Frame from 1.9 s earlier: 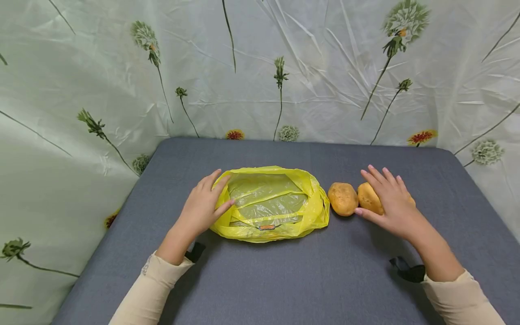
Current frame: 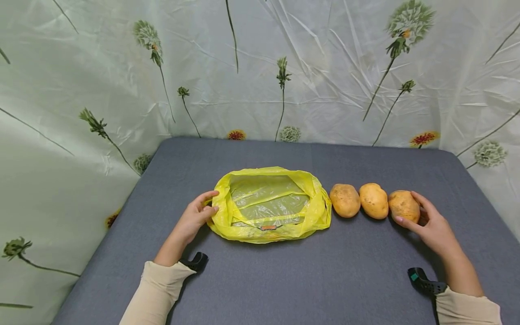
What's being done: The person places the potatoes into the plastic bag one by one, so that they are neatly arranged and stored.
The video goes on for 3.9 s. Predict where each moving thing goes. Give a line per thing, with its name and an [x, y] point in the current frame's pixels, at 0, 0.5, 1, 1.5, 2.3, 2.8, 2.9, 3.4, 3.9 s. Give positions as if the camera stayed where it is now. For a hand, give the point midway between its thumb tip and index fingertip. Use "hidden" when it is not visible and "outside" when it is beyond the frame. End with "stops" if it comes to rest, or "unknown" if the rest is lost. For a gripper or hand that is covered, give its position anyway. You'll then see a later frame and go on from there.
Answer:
potato: [404, 207] [407, 199] [388, 187] [354, 180] [301, 182] [271, 192] [266, 193] [249, 199] [243, 203]
right hand: [407, 205] [410, 197] [390, 187] [356, 180] [299, 184] [268, 192] [263, 194] [246, 200] [238, 201]

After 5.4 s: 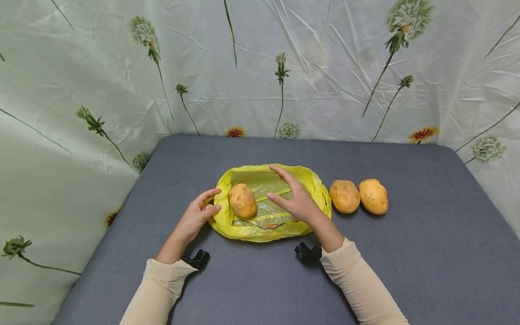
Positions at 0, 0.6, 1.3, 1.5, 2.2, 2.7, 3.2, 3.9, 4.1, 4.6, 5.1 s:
potato: [373, 196] [373, 196] [373, 196] [373, 196] [373, 196] [373, 195] [373, 196] [378, 191] [380, 190] [377, 187] [366, 185]
right hand: [266, 180] [294, 176] [339, 177] [350, 178] [377, 188] [375, 195] [376, 195] [383, 191] [385, 190] [383, 188] [372, 186]

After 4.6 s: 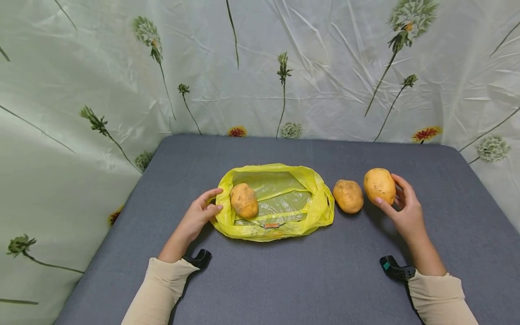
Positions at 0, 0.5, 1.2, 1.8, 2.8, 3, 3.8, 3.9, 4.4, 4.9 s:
potato: [379, 187] [368, 185] [330, 183] [295, 186] [268, 196] stops
right hand: [385, 188] [375, 186] [332, 185] [296, 187] [266, 196] [267, 196] [271, 190] [272, 189] [289, 185] [318, 181]

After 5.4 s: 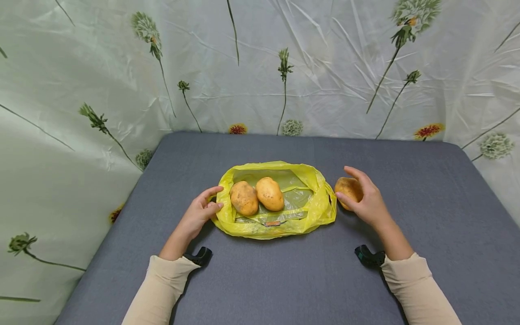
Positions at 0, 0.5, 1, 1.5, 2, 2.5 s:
potato: [348, 192] [348, 192] [349, 195] [351, 192] [346, 187] [327, 182]
right hand: [341, 182] [355, 188] [352, 193] [355, 190] [349, 186] [329, 182]

